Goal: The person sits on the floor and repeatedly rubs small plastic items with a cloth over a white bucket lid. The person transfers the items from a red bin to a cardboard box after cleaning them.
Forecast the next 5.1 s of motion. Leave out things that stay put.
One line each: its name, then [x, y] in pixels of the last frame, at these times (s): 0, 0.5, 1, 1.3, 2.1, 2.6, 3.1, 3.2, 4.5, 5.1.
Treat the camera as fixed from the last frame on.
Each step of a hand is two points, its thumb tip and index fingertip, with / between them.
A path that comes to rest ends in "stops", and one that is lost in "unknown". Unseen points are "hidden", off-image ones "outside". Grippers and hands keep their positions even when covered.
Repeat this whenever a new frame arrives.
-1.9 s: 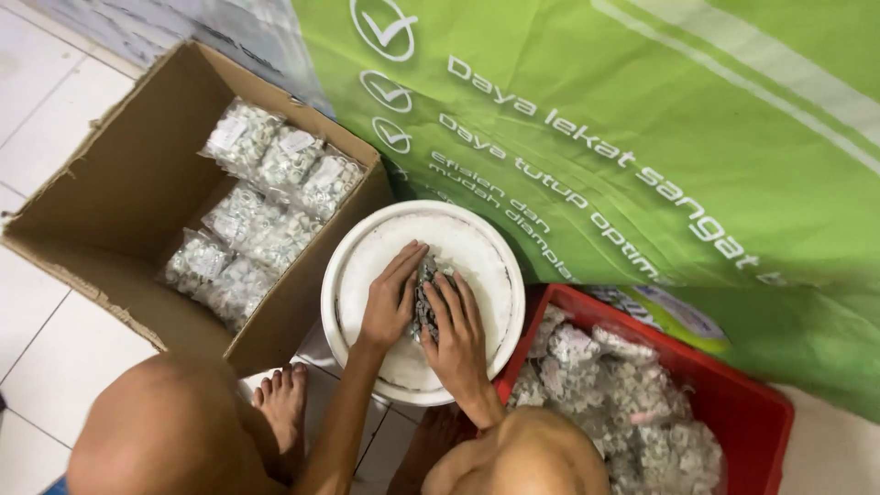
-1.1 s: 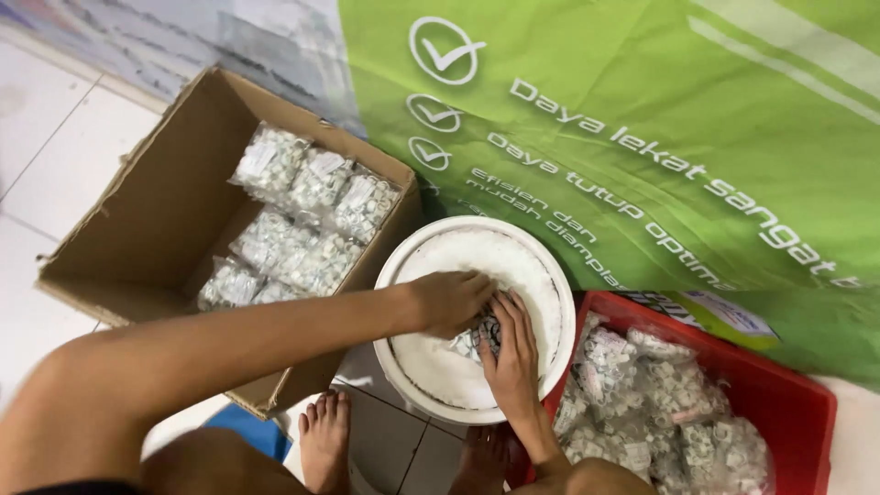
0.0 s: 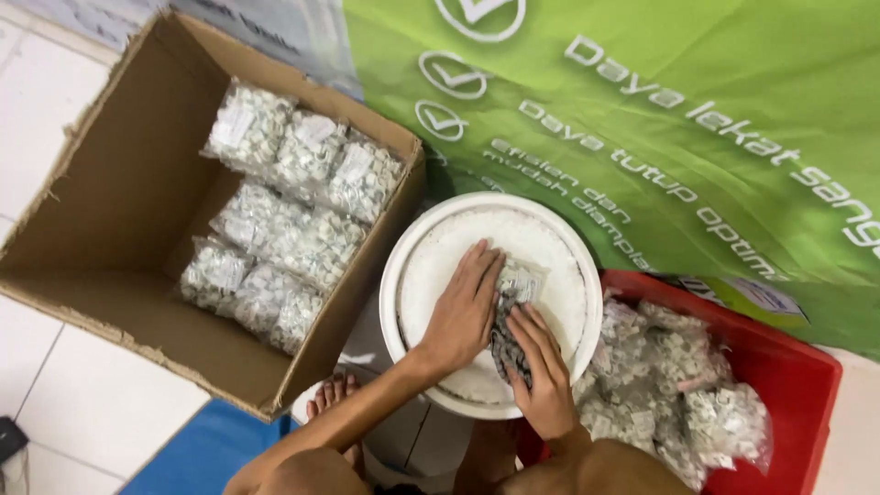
gray checkered cloth: [512, 341] [518, 286] [520, 293] [519, 284] [526, 264] [512, 323] [516, 282] [524, 264] [516, 265] [512, 341]
right hand: [512, 354]/[508, 319] [517, 296]/[524, 262] [517, 304]/[524, 269] [518, 299]/[519, 265] [521, 273]/[526, 240] [511, 329]/[512, 293] [514, 291]/[522, 259] [519, 273]/[526, 241] [515, 281]/[514, 242] [528, 359]/[504, 322]

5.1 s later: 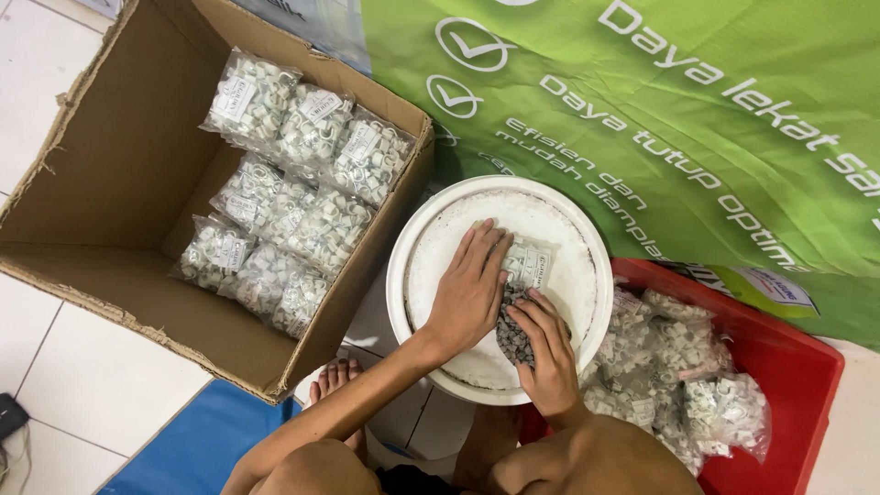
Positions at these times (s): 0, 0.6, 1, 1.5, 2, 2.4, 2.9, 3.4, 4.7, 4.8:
gray checkered cloth: [518, 327] [532, 242] [521, 263] [535, 360] [558, 313] [563, 237] [565, 257] [534, 266] [525, 255] [527, 249]
left hand: [505, 269]/[510, 234] [507, 268]/[510, 233] [504, 268]/[508, 233] [507, 267]/[512, 233] [490, 277]/[494, 250] [491, 333]/[473, 318] [520, 281]/[528, 240] [507, 265]/[522, 227] [493, 265]/[514, 224] [491, 265]/[514, 224]
right hand: [534, 346]/[511, 308] [530, 253]/[533, 220] [518, 275]/[519, 243] [521, 355]/[522, 325] [539, 325]/[538, 295] [547, 242]/[551, 220] [547, 252]/[560, 223] [525, 271]/[540, 234] [513, 265]/[519, 236] [517, 260]/[526, 228]

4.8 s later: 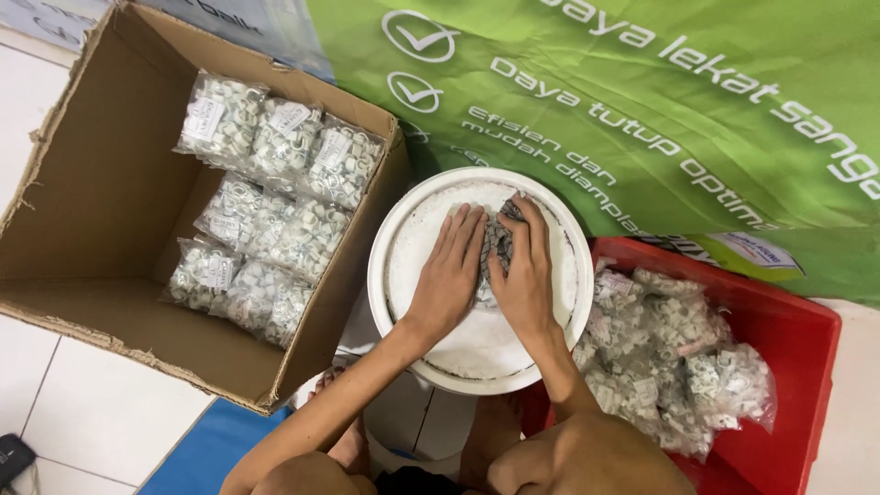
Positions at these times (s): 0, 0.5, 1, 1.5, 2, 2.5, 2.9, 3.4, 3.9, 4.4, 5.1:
gray checkered cloth: [503, 238] [499, 327] [498, 274] [513, 223] [503, 286] [495, 324] [494, 282] [495, 238] [497, 258] [492, 263] [501, 256]
right hand: [496, 250]/[499, 217] [478, 339]/[478, 313] [488, 272]/[492, 248] [504, 217]/[511, 195] [494, 297]/[499, 269] [488, 330]/[494, 297] [483, 292]/[520, 241] [490, 234]/[496, 197] [493, 272]/[486, 225] [475, 272]/[496, 235] [493, 271]/[500, 231]

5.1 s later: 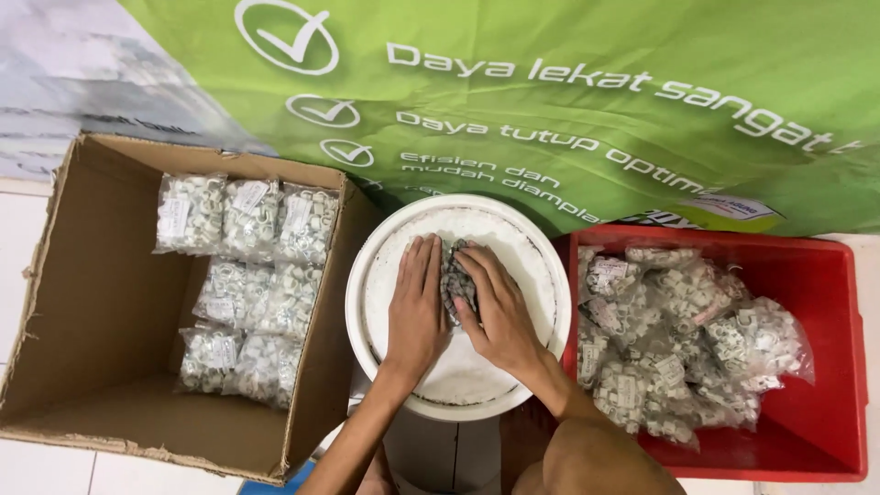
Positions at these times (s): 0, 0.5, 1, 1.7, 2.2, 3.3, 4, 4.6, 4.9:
gray checkered cloth: [462, 281] [477, 321] [454, 268] [471, 307] [485, 332] [464, 277] [483, 322] [467, 233] [462, 264]
right hand: [457, 296]/[455, 257] [472, 338]/[449, 301] [463, 265]/[439, 230] [466, 325]/[438, 302] [483, 350]/[446, 324] [458, 288]/[444, 252] [486, 334]/[460, 301] [468, 248]/[458, 212] [458, 284]/[452, 259]

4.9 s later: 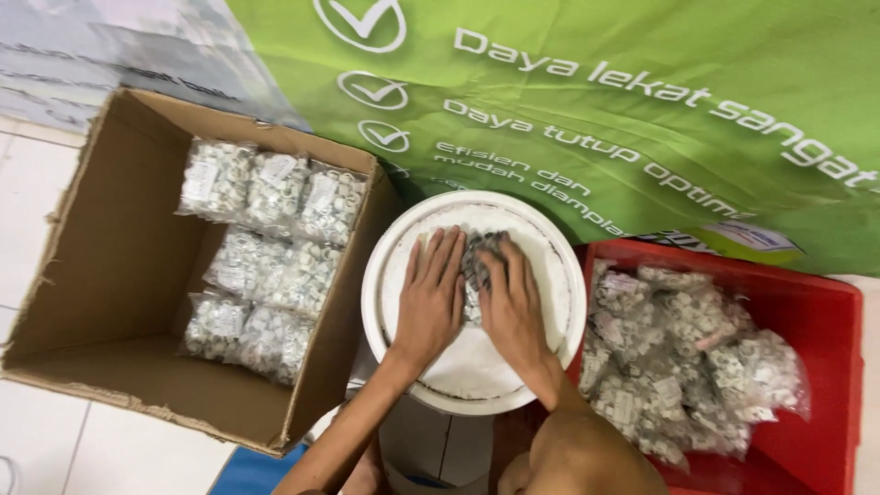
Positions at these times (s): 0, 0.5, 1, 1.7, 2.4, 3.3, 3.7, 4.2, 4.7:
gray checkered cloth: [485, 260] [499, 314] [485, 256] [489, 258] [495, 303] [549, 311] [523, 323] [548, 363] [543, 289]
clear bag of white plastic clips: [472, 281] [477, 275] [470, 283] [470, 282] [477, 270] [465, 275] [468, 274] [473, 332] [467, 292]
left hand: [463, 275]/[466, 234] [463, 275]/[465, 236] [466, 275]/[467, 234] [465, 271]/[464, 232] [463, 273]/[464, 234] [433, 305]/[422, 277] [426, 333]/[428, 318] [431, 338]/[428, 322] [444, 300]/[434, 255]
right hand: [479, 279]/[477, 253] [506, 341]/[482, 314] [493, 270]/[477, 239] [495, 285]/[482, 248] [494, 318]/[466, 296] [524, 317]/[533, 283] [504, 328]/[504, 317] [525, 348]/[518, 341] [531, 257]/[537, 242]

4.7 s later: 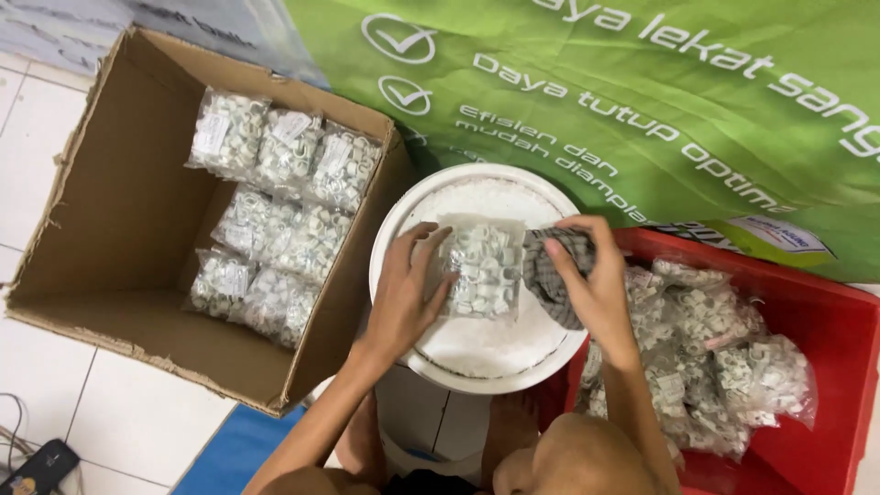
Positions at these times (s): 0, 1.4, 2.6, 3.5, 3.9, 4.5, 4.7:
gray checkered cloth: [558, 272] [482, 217] [490, 285] [482, 270] [491, 287] [485, 227] [488, 237]
clear bag of white plastic clips: [480, 268] [470, 261] [474, 256] [471, 252] [483, 253] [472, 262] [470, 263]
left hand: [454, 276]/[448, 227] [490, 289]/[469, 233] [466, 266]/[469, 219] [454, 263]/[463, 217] [461, 267]/[465, 221] stops
right hand: [549, 238]/[556, 223] [482, 221]/[485, 189] [471, 302]/[476, 262] [470, 297]/[468, 255] [483, 311]/[480, 272] [480, 236]/[475, 207] [476, 254]/[474, 224]

